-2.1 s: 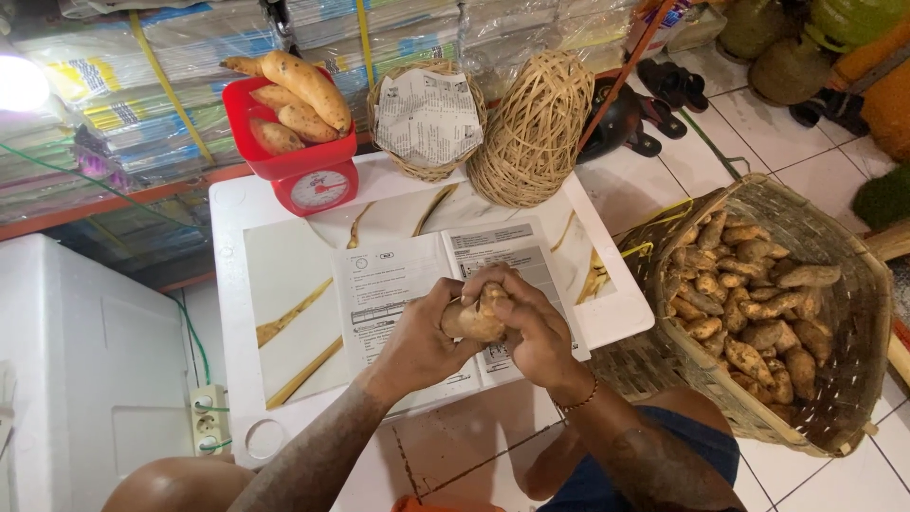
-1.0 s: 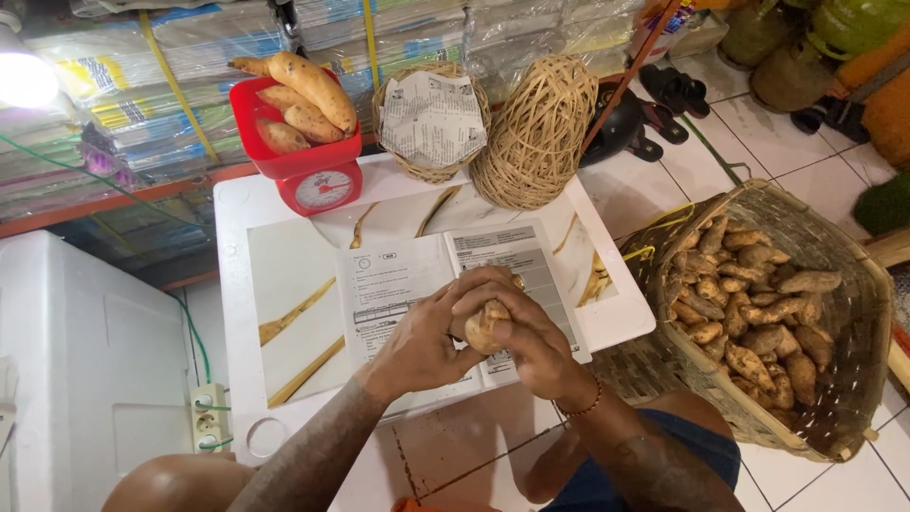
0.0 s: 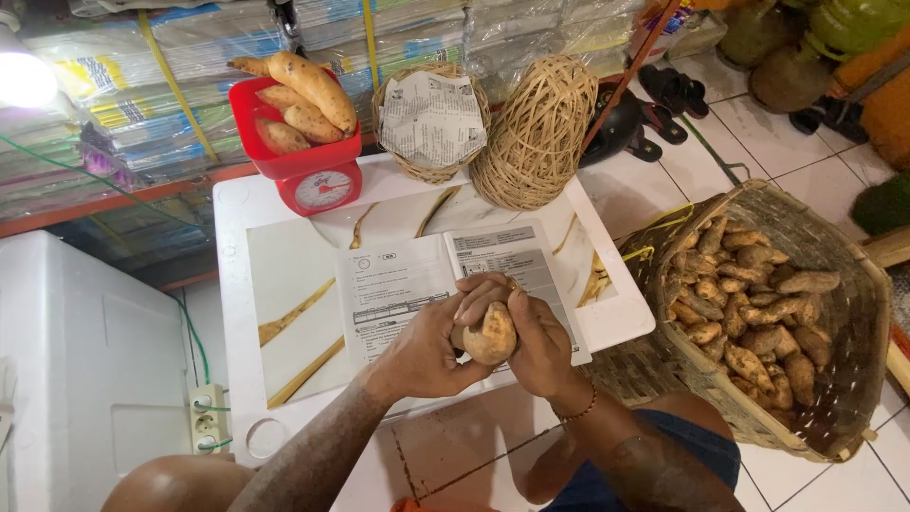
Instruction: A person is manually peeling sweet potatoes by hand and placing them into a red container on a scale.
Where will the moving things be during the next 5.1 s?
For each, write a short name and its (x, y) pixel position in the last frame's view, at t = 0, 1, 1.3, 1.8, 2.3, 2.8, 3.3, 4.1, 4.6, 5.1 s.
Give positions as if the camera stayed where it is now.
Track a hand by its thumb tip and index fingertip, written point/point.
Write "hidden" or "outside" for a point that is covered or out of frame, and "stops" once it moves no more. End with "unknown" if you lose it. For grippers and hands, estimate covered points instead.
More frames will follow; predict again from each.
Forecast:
curved tan sweet potato: (491, 334) (495, 308) (490, 298) (493, 315) (489, 320) (490, 329) (483, 333) (478, 318) (472, 319) (475, 325)
left hand: (503, 360)/(488, 330) (486, 332)/(488, 284) (482, 322)/(482, 275) (510, 342)/(485, 297) (478, 329)/(504, 311) (478, 319)/(515, 329) (491, 358)/(490, 339) (453, 284)/(495, 324) (454, 278)/(501, 329) (457, 284)/(508, 327)
right hand: (521, 294)/(468, 327) (539, 258)/(504, 284) (506, 272)/(495, 267) (527, 279)/(496, 297) (522, 282)/(488, 270) (517, 266)/(491, 288) (507, 287)/(486, 300) (503, 280)/(486, 263) (492, 277)/(480, 263) (497, 282)/(483, 269)

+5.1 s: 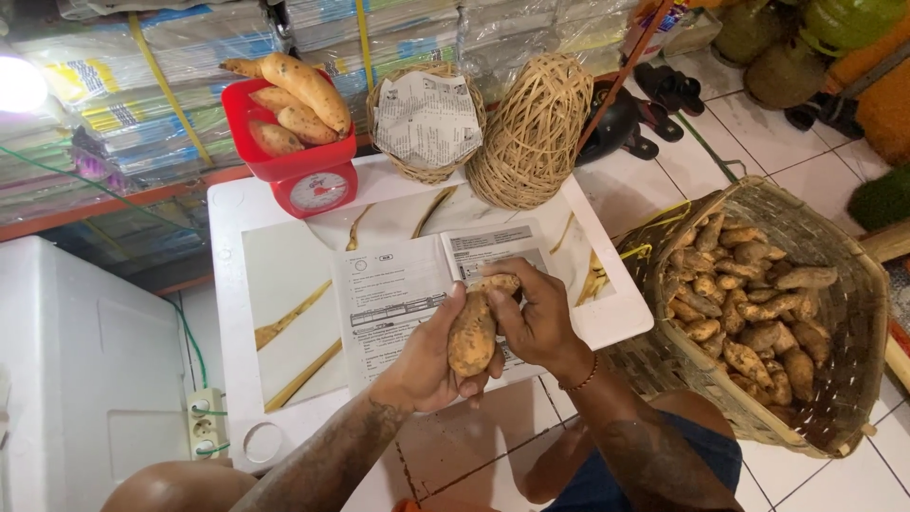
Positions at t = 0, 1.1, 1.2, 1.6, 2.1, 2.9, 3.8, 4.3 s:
curved tan sweet potato: (473, 327) (480, 333) (477, 332) (488, 335) (481, 326) (486, 319) (476, 302) (486, 309)
left hand: (455, 287)/(507, 328) (460, 289)/(503, 348) (460, 289)/(500, 345) (475, 297)/(508, 345) (460, 293)/(501, 343) (462, 303)/(497, 319) (486, 308)/(481, 279) (490, 318)/(490, 295)
right hand: (495, 284)/(481, 271) (488, 284)/(478, 286) (494, 285)/(482, 272) (500, 283)/(482, 282) (491, 282)/(484, 284) (493, 288)/(489, 278) (517, 287)/(501, 268) (515, 294)/(501, 281)

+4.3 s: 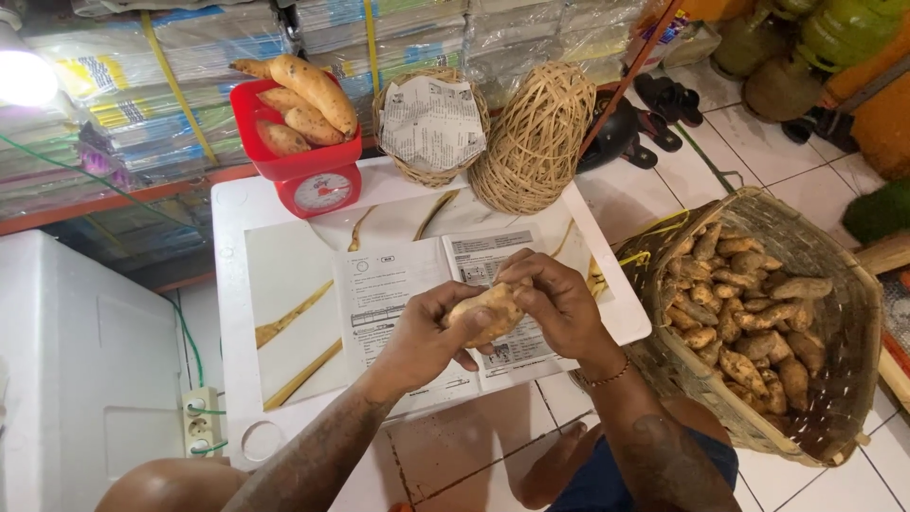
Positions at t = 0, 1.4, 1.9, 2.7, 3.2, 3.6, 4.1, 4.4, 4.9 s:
curved tan sweet potato: (488, 310) (489, 308) (489, 308) (497, 293) (497, 295) (493, 302) (495, 305) (503, 318) (506, 309)
left hand: (492, 319)/(491, 296) (497, 318)/(501, 294) (502, 331)/(507, 300) (476, 340)/(500, 296) (472, 336)/(496, 292) (493, 327)/(505, 298) (497, 325)/(502, 305) (489, 326)/(507, 301) (491, 315)/(510, 317)
right hand: (516, 295)/(503, 283) (514, 278)/(490, 255) (516, 279)/(485, 260) (490, 307)/(499, 250) (489, 314)/(500, 251) (533, 277)/(498, 262) (523, 278)/(496, 253) (534, 285)/(503, 267) (555, 286)/(533, 265)

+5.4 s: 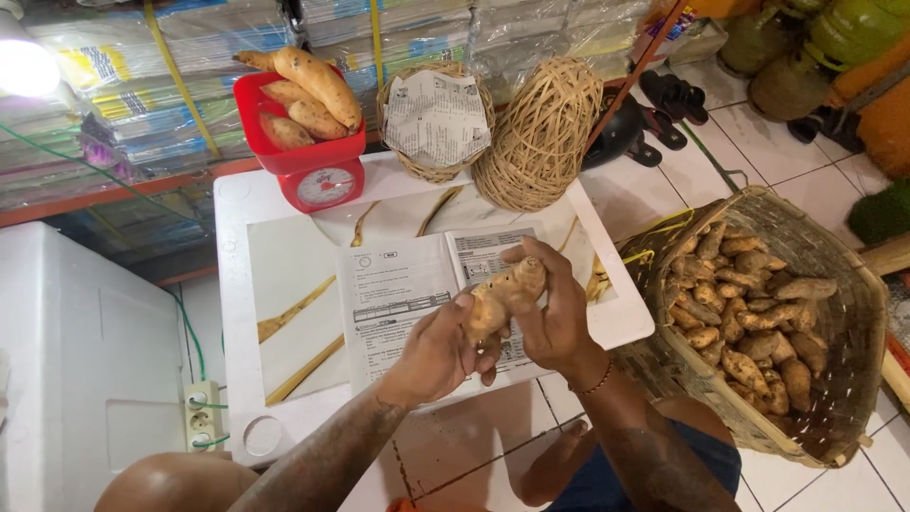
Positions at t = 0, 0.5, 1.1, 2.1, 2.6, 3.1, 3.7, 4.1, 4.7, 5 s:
curved tan sweet potato: (502, 297) (505, 290) (499, 298) (498, 287) (500, 298) (494, 314) (497, 308) (499, 298) (496, 300) (491, 311)
left hand: (475, 294)/(508, 287) (486, 323)/(500, 267) (479, 290)/(479, 289) (476, 300)/(497, 279) (488, 319)/(507, 293) (475, 287)/(503, 298) (487, 298)/(491, 282) (507, 313)/(497, 286) (493, 329)/(491, 302) (508, 348)/(489, 310)
right hand: (516, 301)/(526, 247) (505, 298)/(518, 246) (510, 295)/(509, 275) (519, 279)/(506, 254) (518, 277)/(511, 261) (498, 281)/(501, 277) (501, 279)/(512, 288) (511, 287)/(506, 274) (469, 318)/(493, 263) (485, 305)/(492, 275)

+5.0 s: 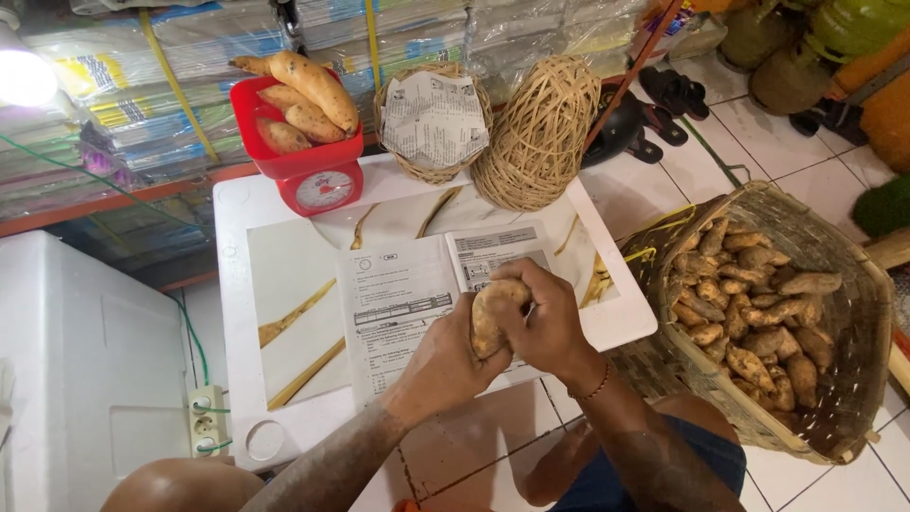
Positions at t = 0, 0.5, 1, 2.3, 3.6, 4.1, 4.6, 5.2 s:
curved tan sweet potato: (491, 311) (490, 308) (496, 298) (503, 309) (499, 299) (488, 299) (505, 312) (515, 299)
left hand: (508, 349)/(488, 311) (499, 348)/(491, 316) (479, 293)/(500, 314) (513, 343)/(499, 302) (471, 296)/(498, 306) (461, 290)/(490, 329) (484, 341)/(473, 321) (508, 340)/(498, 302)
right hand: (484, 306)/(490, 275) (470, 319)/(486, 276) (506, 293)/(496, 259) (534, 259)/(504, 270) (496, 302)/(505, 254) (463, 352)/(500, 254) (478, 320)/(493, 283) (504, 293)/(510, 247)

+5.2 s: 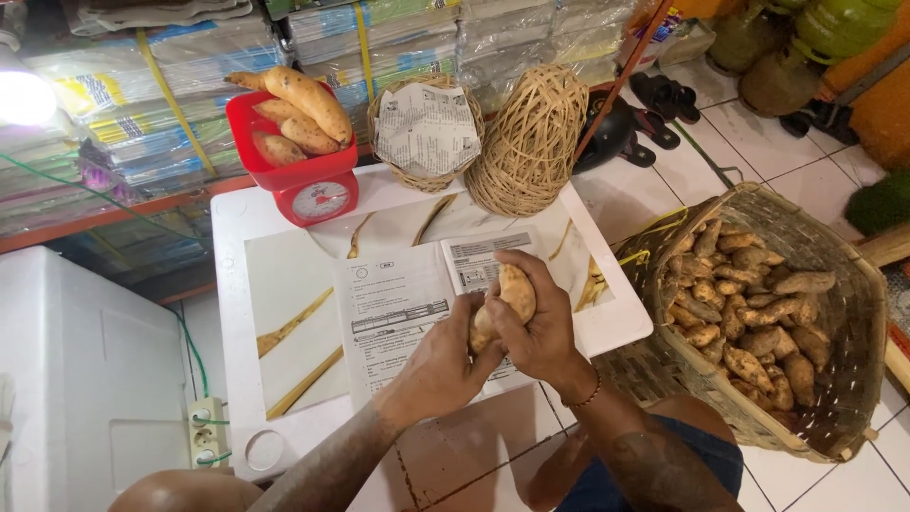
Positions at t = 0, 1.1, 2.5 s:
curved tan sweet potato: (506, 303) (494, 293) (243, 113)
left hand: (501, 344)/(491, 307) (493, 329)/(491, 298) (485, 428)/(481, 419)
right hand: (495, 298)/(501, 252) (490, 311)/(478, 269) (250, 132)/(255, 97)

